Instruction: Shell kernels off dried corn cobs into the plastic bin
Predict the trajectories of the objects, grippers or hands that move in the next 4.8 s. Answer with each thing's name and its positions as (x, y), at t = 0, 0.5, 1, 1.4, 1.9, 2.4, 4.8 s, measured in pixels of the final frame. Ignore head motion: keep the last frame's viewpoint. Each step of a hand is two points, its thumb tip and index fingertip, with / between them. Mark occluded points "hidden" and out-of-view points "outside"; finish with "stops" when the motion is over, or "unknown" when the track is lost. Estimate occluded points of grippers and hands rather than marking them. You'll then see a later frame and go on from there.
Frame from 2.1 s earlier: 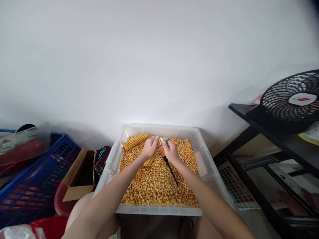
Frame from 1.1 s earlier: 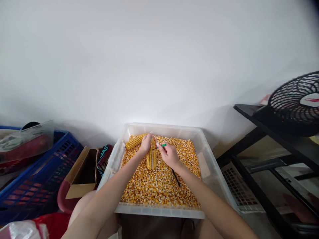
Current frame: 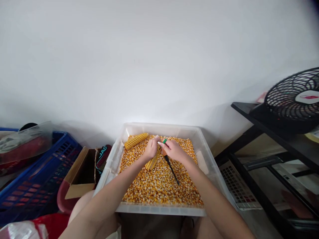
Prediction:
dried yellow corn cob: (153, 159) (154, 160) (155, 161) (149, 155) (151, 156) (152, 157) (153, 141)
left hand: (158, 138)/(161, 145) (158, 138)/(161, 147) (159, 140)/(160, 148) (147, 131)/(152, 140) unknown
right hand: (160, 144)/(164, 150) (161, 145)/(165, 151) (160, 145)/(166, 151) (155, 147)/(160, 154) (156, 147)/(157, 149) (160, 144)/(160, 145) (152, 142)/(152, 137)

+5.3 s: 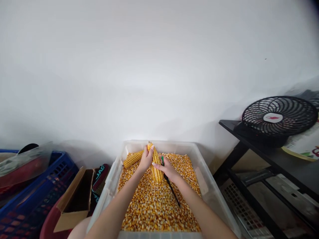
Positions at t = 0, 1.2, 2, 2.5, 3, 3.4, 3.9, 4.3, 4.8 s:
dried yellow corn cob: (156, 163) (158, 162) (163, 158) (161, 157) (160, 159) (159, 160) (160, 159) (164, 160) (165, 158)
small green-handled tool: (162, 160) (165, 158) (167, 157) (168, 156) (167, 157) (166, 158) (168, 156) (171, 155) (172, 153)
left hand: (153, 146)/(153, 149) (158, 154)/(159, 147) (161, 155)/(161, 144) (162, 153)/(160, 145) (159, 153)/(158, 148) (159, 153)/(158, 150) (162, 153)/(161, 146) (166, 157)/(162, 146) (170, 159)/(163, 145)
right hand: (154, 165)/(155, 159) (158, 162)/(158, 157) (166, 154)/(162, 155) (164, 156)/(161, 154) (161, 157)/(160, 156) (160, 158)/(159, 156) (163, 155)/(163, 155) (166, 153)/(165, 154) (168, 152)/(165, 150)

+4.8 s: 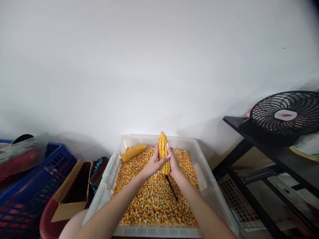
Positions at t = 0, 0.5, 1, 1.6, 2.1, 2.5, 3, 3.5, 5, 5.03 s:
left hand: (169, 155)/(163, 140) (171, 159)/(163, 140) (172, 162)/(164, 141) (174, 166)/(164, 143) (174, 168)/(168, 144) (168, 155)/(166, 144) (161, 147)/(161, 143) (170, 154)/(167, 144) (171, 160)/(167, 143) (171, 161)/(167, 143)

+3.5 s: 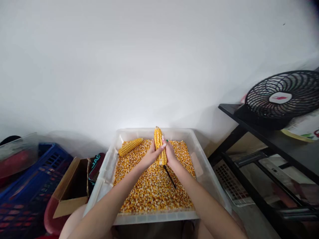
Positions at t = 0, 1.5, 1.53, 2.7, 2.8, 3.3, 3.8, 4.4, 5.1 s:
dried yellow corn cob: (160, 146) (163, 145) (163, 145) (154, 153) (154, 153) (154, 152) (154, 156) (149, 150) (150, 156)
small green-handled tool: (167, 141) hidden hidden (161, 146) (161, 146) (161, 144) (159, 146) stops
left hand: (165, 145)/(162, 136) (167, 151)/(163, 135) (167, 152)/(163, 135) (152, 138)/(153, 138) (152, 138)/(153, 137) (149, 137)/(152, 137) (148, 137)/(151, 138) (143, 133)/(146, 135) (149, 138)/(150, 140)
right hand: (162, 139)/(160, 142) (165, 139)/(164, 140) (165, 139)/(163, 140) (157, 145)/(156, 147) (156, 145)/(156, 147) (156, 144)/(156, 146) (153, 147)/(153, 146) stops

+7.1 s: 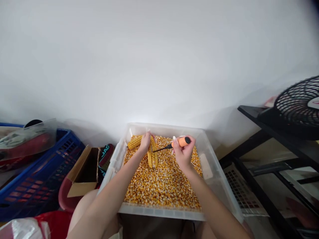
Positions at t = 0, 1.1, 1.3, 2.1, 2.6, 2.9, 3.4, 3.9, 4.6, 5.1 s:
dried yellow corn cob: (152, 153) (158, 159) (159, 160) (155, 155) (154, 153) (157, 146) (157, 150) (157, 153) (158, 154) (158, 156)
orange and black screwdriver: (171, 145) (167, 144) (169, 145) (175, 145) (174, 162) (180, 181) stops
left hand: (151, 129)/(154, 138) (161, 138)/(165, 144) (162, 140)/(164, 146) (158, 132)/(161, 144) (158, 138)/(153, 135) (154, 128)/(150, 126) (151, 127)/(155, 132) (154, 129)/(158, 133) (153, 131)/(156, 136) (158, 133)/(160, 139)
right hand: (175, 141)/(183, 138) (166, 138)/(172, 133) (167, 137)/(173, 132) (178, 136)/(186, 135) (165, 143)/(168, 143) (159, 138)/(153, 142) (156, 143)/(152, 147) (156, 144)/(151, 147) (154, 144)/(151, 145) unknown

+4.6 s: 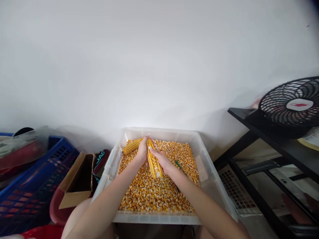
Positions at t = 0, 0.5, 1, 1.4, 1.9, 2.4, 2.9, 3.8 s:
dried yellow corn cob: (154, 159) (154, 161) (152, 160) (154, 161) (155, 162) (155, 162) (153, 162) (145, 150)
left hand: (148, 136)/(152, 140) (153, 138)/(155, 143) (151, 137)/(154, 141) (153, 137)/(154, 141) (154, 137)/(155, 143) (153, 138)/(154, 141) (153, 138)/(154, 142) (137, 131)/(141, 135)

